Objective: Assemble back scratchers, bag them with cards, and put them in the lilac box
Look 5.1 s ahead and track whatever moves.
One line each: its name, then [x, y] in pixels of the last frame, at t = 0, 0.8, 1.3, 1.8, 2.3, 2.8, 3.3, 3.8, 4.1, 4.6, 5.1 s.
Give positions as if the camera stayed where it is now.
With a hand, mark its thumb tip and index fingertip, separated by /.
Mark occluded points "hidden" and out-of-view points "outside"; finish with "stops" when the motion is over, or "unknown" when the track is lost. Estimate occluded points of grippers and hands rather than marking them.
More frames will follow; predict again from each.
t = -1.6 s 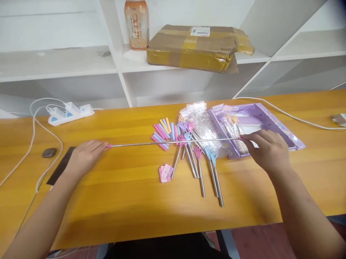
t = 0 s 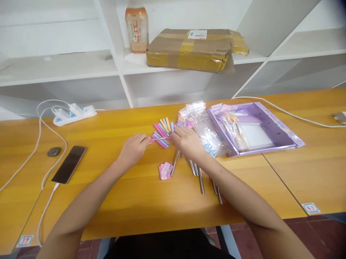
pink telescopic back scratcher: [161, 138] [160, 144] [170, 136] [173, 137] [173, 136] [170, 130] [165, 134] [154, 131] [154, 132] [156, 133] [156, 130]
clear plastic bag: hidden hidden hidden hidden hidden hidden hidden hidden hidden [210, 130] [222, 78]
left hand: [152, 143]/[150, 142] [151, 147]/[149, 145] [108, 143]/[106, 143] [112, 143]/[111, 142] [116, 142]/[116, 142] [132, 137]/[130, 137] [154, 135]/[152, 136] [148, 135]/[147, 135] [149, 136]/[147, 136] [151, 138]/[150, 137] [152, 136]/[150, 130]
right hand: [170, 136]/[172, 140] [171, 141]/[173, 144] [230, 128]/[234, 131] [235, 133]/[237, 134] [231, 129]/[233, 132] [212, 123]/[214, 126] [174, 134]/[174, 135] [240, 124]/[244, 129] [238, 128]/[242, 131] [205, 133]/[203, 127] [208, 102]/[212, 109]

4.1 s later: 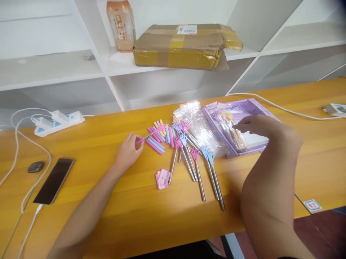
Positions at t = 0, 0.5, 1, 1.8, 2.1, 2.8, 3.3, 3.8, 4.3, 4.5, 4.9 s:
pink telescopic back scratcher: [147, 137] [150, 138] [150, 135] [141, 140] [149, 141] [147, 151] [149, 144] [132, 137] [126, 136] [125, 132] [126, 130]
clear plastic bag: hidden [206, 130] [216, 75] [155, 126] [163, 132] [92, 116] [104, 117] [110, 123] [111, 126] [121, 127] [122, 126]
left hand: [142, 142]/[140, 141] [144, 144]/[143, 143] [145, 142]/[143, 136] [165, 155]/[154, 160] [170, 164]/[157, 166] [112, 126]/[112, 132] [122, 130]/[122, 132] [121, 129]/[121, 130] [142, 140]/[141, 141] [151, 146]/[150, 145] [145, 141]/[142, 138]
right hand: [234, 127]/[239, 130] [201, 134]/[199, 127] [202, 103]/[207, 110] [151, 141]/[152, 143] [148, 146]/[152, 149] [155, 152]/[161, 162] [154, 146]/[156, 152] [153, 156]/[147, 145] [151, 156]/[152, 134] [150, 152]/[151, 133] [154, 154]/[150, 152]

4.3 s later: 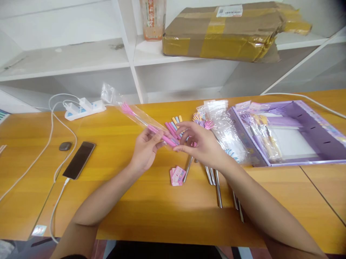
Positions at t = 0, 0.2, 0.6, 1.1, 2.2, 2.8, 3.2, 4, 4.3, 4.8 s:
pink telescopic back scratcher: [149, 127] [148, 122] [149, 121] [161, 124] [167, 122] [171, 130] [150, 166] [154, 176] [153, 180] [157, 182]
clear plastic bag: [135, 115] [144, 116] [146, 116] [158, 118] [164, 112] [171, 124] [153, 161] [156, 173] [155, 178] [158, 180]
small pink label card: [177, 176] [177, 176] [177, 176] [177, 176] [177, 176] [177, 176] [177, 176] [177, 176] [175, 159] [175, 137]
left hand: [165, 132]/[162, 134] [174, 140]/[171, 139] [168, 134]/[163, 131] [175, 141]/[174, 136] [177, 154]/[178, 142] [171, 146]/[173, 138] [153, 125]/[147, 129] [159, 127]/[154, 139] [162, 128]/[158, 140] [178, 148]/[176, 142]
right hand: [172, 150]/[175, 128] [171, 146]/[173, 126] [175, 149]/[171, 146] [175, 150]/[174, 150] [176, 150]/[181, 147] [172, 160]/[178, 155] [154, 195]/[158, 194] [179, 171]/[181, 170] [176, 159]/[181, 161] [180, 136]/[181, 138]

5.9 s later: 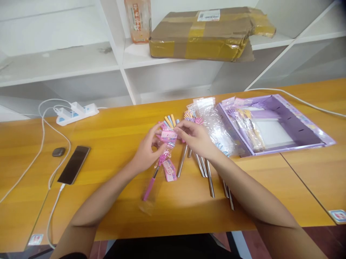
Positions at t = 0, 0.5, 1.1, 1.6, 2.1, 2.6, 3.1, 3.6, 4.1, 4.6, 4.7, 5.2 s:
pink telescopic back scratcher: [155, 176] [154, 179] [155, 175] [154, 175] [153, 175] [156, 166] [219, 117] [290, 94] [249, 128] stops
clear plastic bag: [156, 174] [156, 177] [156, 173] [156, 173] [155, 173] [156, 162] [223, 105] [301, 80] [248, 125] stops
small pink label card: [169, 135] [168, 144] [168, 139] [168, 140] [166, 140] [148, 131] [234, 55] [344, 27] [229, 103] stops
left hand: [166, 145]/[164, 124] [168, 149]/[172, 140] [167, 145]/[164, 128] [165, 140]/[162, 138] [163, 141]/[161, 137] [147, 129]/[145, 127] [139, 126]/[139, 124] [142, 131]/[141, 128] [143, 132]/[143, 128] [145, 134]/[146, 130] [147, 136]/[150, 133] [154, 142]/[162, 139]
right hand: [173, 128]/[174, 133] [172, 129]/[174, 134] [166, 139]/[169, 142] [166, 142]/[171, 146] [168, 141]/[175, 145] [154, 168]/[159, 165] [215, 118]/[219, 119] [274, 103]/[281, 101] [245, 126]/[245, 128] [241, 103]/[243, 105] [236, 104]/[237, 106] [214, 112]/[214, 114]

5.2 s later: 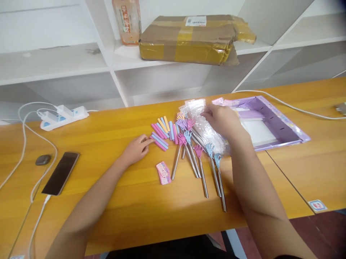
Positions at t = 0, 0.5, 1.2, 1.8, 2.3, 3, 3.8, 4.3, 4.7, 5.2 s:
metal rod with pink claw: [196, 134] [196, 134] [197, 134] [200, 119] [216, 108] [203, 115] [199, 117] [190, 122] [174, 132] [164, 139]
pink handle sleeve: [158, 144] [156, 146] [146, 144] [146, 141] [149, 142] [152, 146] [149, 144] [148, 143] [148, 145] [147, 148]
left hand: [147, 146]/[155, 141] [147, 145]/[155, 140] [148, 145]/[149, 144] [145, 145]/[148, 137] [154, 142]/[155, 141] [156, 146]/[159, 146] [152, 144]/[157, 143] [150, 144]/[156, 143] [149, 145]/[153, 148] [147, 148]/[153, 152]
right hand: [204, 114]/[205, 116] [199, 122]/[197, 123] [192, 123]/[193, 120] [209, 100]/[211, 101] [240, 85]/[233, 94] [220, 98]/[212, 104] [212, 106]/[212, 104] [200, 117]/[206, 116] [181, 130]/[187, 127] [170, 141]/[174, 137]

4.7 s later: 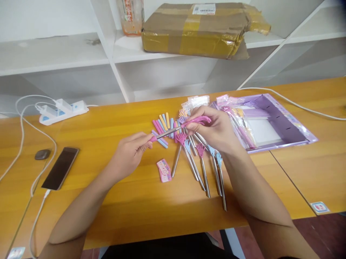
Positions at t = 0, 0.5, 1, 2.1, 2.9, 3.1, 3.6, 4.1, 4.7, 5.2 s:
metal rod with pink claw: [177, 129] [167, 136] [164, 134] [181, 145] [175, 143] [167, 148] [165, 153] [167, 153] [180, 152] [178, 151]
pink handle sleeve: [149, 142] [147, 146] [147, 142] [101, 156] [120, 156] [155, 150] [152, 156] [151, 156] [105, 164] [105, 163]
left hand: [150, 142]/[154, 146] [147, 145]/[154, 149] [153, 148]/[155, 137] [106, 158]/[110, 149] [126, 155]/[121, 157] [156, 152]/[152, 152] [157, 158]/[151, 159] [151, 158]/[145, 160] [108, 163]/[103, 167] [108, 164]/[104, 167]
right hand: [185, 127]/[190, 124] [172, 138]/[177, 134] [174, 132]/[170, 132] [250, 134]/[251, 135] [224, 130]/[223, 133] [182, 141]/[180, 146] [174, 149]/[174, 153] [180, 150]/[179, 154] [248, 143]/[247, 144] [248, 140]/[246, 141]

